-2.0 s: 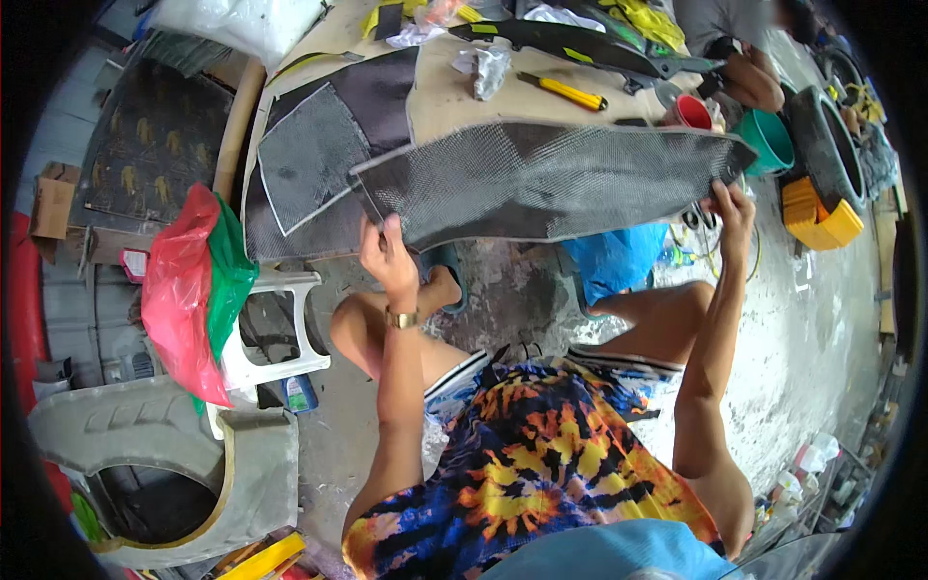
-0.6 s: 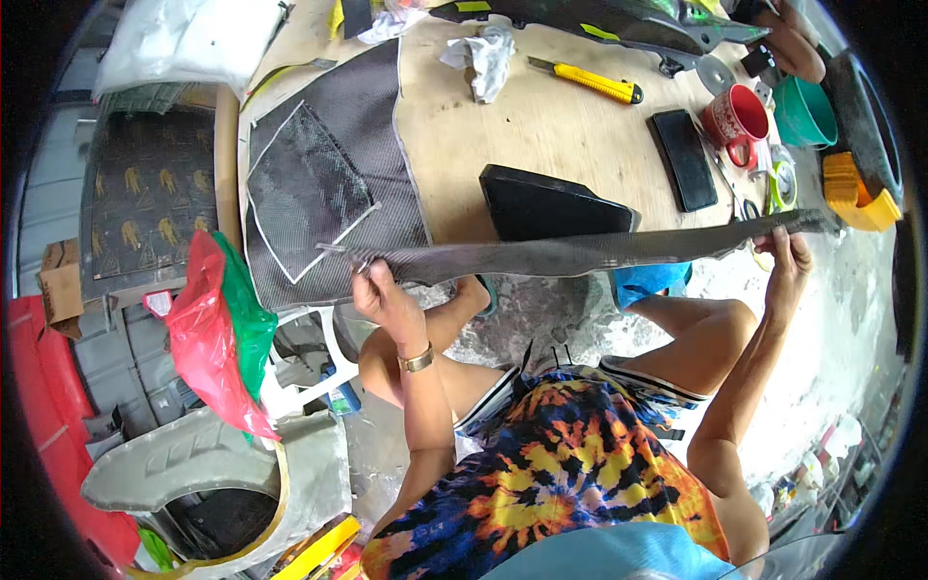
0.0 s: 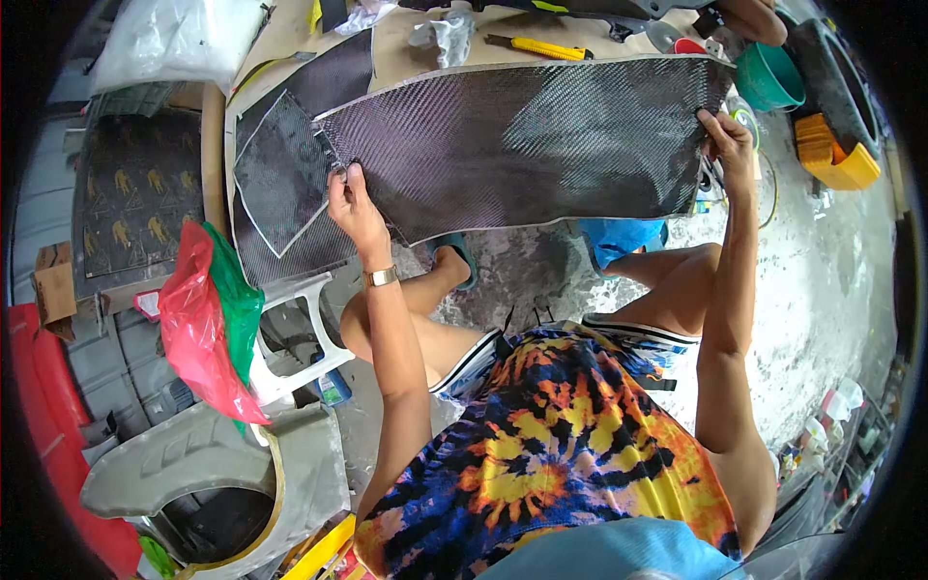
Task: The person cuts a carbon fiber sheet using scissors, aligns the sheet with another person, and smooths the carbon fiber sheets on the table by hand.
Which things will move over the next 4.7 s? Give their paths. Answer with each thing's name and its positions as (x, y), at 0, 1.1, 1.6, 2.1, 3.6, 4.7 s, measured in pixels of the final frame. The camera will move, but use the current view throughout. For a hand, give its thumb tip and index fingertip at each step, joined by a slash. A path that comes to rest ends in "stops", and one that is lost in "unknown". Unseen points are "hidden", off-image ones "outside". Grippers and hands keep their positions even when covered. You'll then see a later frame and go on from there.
long carbon fiber sheet: (529, 145) (525, 135) (537, 131) (563, 145) (545, 146) (550, 148)
left hand: (354, 166)/(361, 178) (363, 149)/(371, 154) (458, 185)/(437, 154) (527, 206)/(505, 162) (563, 228)/(548, 180) (530, 232)/(549, 201)
right hand: (703, 113)/(707, 134) (684, 96)/(693, 116) (704, 106)/(703, 125) (723, 156)/(739, 188) (691, 202)/(702, 212) (689, 195)/(701, 207)

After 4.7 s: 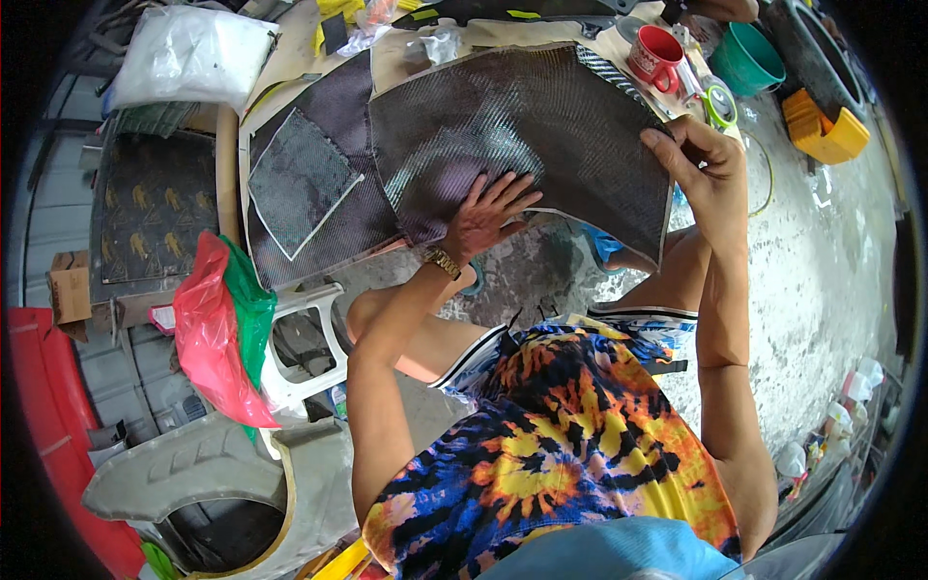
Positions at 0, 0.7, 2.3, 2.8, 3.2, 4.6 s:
long carbon fiber sheet: (529, 133) (528, 129) (516, 123) (514, 123) (514, 119) (540, 112)
left hand: (525, 224)/(539, 191) (501, 207)/(517, 177) (505, 195)/(498, 140) (447, 86)/(436, 71) (439, 82)/(431, 79) (498, 199)/(505, 142)
right hand: (648, 141)/(664, 153) (646, 136)/(654, 143) (649, 120)/(669, 142) (654, 114)/(670, 129) (656, 114)/(672, 129) (643, 99)/(661, 111)

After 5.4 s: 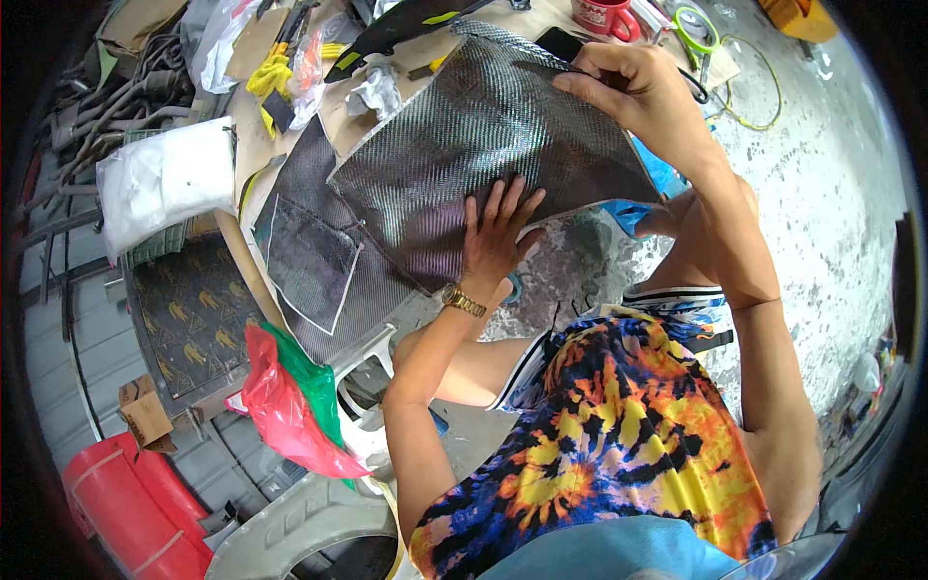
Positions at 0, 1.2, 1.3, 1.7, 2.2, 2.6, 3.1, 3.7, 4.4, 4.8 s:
long carbon fiber sheet: (490, 142) (483, 136) (483, 136) (477, 146) (463, 154) (472, 150) (478, 143) (473, 141) (472, 156) (478, 156)
left hand: (541, 232)/(539, 192) (562, 224)/(558, 178) (562, 225)/(560, 181) (556, 226)/(532, 172) (507, 225)/(463, 168) (536, 243)/(500, 184) (558, 213)/(529, 157) (558, 201)/(543, 153) (516, 238)/(482, 196) (502, 235)/(447, 206)
right hand: (566, 83)/(597, 83) (566, 84)/(602, 85) (563, 83)/(599, 82) (565, 90)/(588, 89) (572, 107)/(586, 100) (592, 85)/(613, 80) (616, 92)/(627, 80) (608, 109)/(611, 91) (624, 102)/(625, 83) (626, 80)/(626, 67)

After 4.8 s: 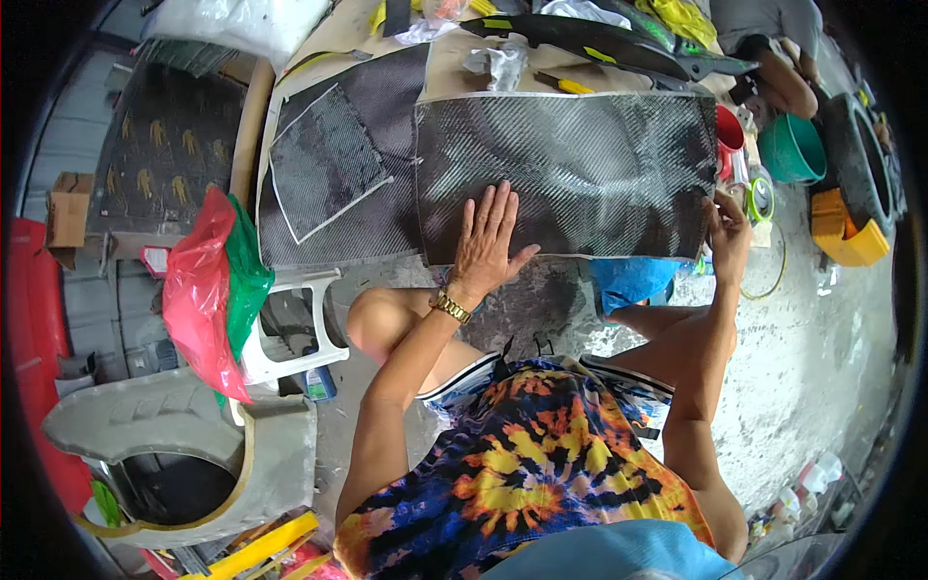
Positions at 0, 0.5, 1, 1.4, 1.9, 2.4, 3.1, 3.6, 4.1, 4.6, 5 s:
long carbon fiber sheet: (566, 174) (541, 176) (533, 172) (519, 171) (526, 172) (581, 196) (518, 167) (546, 164) (548, 164) (557, 163) (571, 162)
left hand: (537, 248)/(512, 193) (565, 254)/(549, 199) (575, 275)/(564, 220) (433, 188)/(402, 179) (490, 241)/(481, 229) (540, 267)/(531, 248) (419, 211)/(394, 196) (548, 237)/(547, 188) (544, 221)/(530, 167) stops
right hand: (706, 201)/(710, 193) (631, 232)/(639, 189) (557, 230)/(536, 172) (556, 225)/(539, 174) (574, 226)/(558, 176) (605, 235)/(591, 198) (581, 206)/(583, 144) (556, 240)/(557, 184) unknown

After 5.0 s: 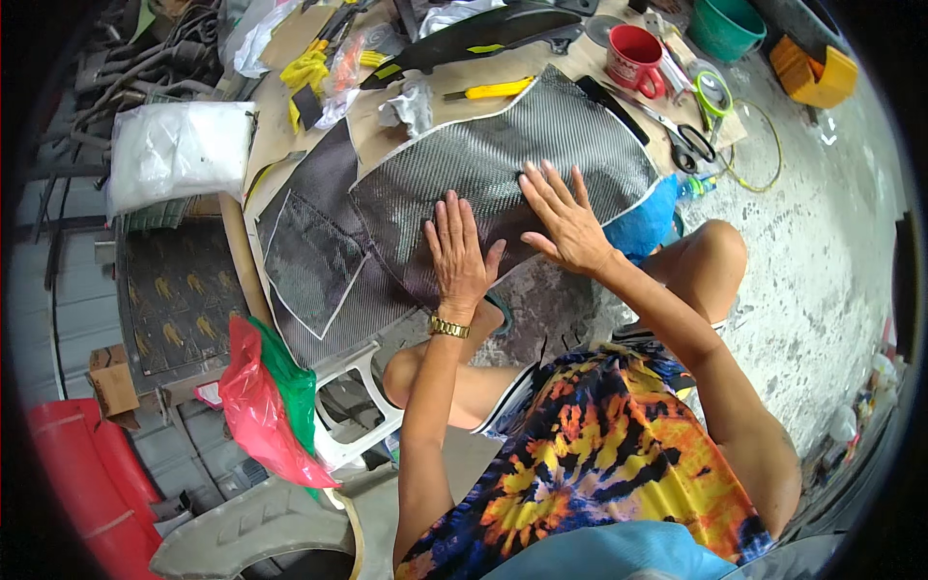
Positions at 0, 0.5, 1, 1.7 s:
left hand: (504, 239)/(463, 199) (543, 238)/(540, 194) unknown
right hand: (523, 237)/(522, 183) (622, 232)/(620, 223) (641, 182)/(638, 192) (585, 249)/(577, 216)

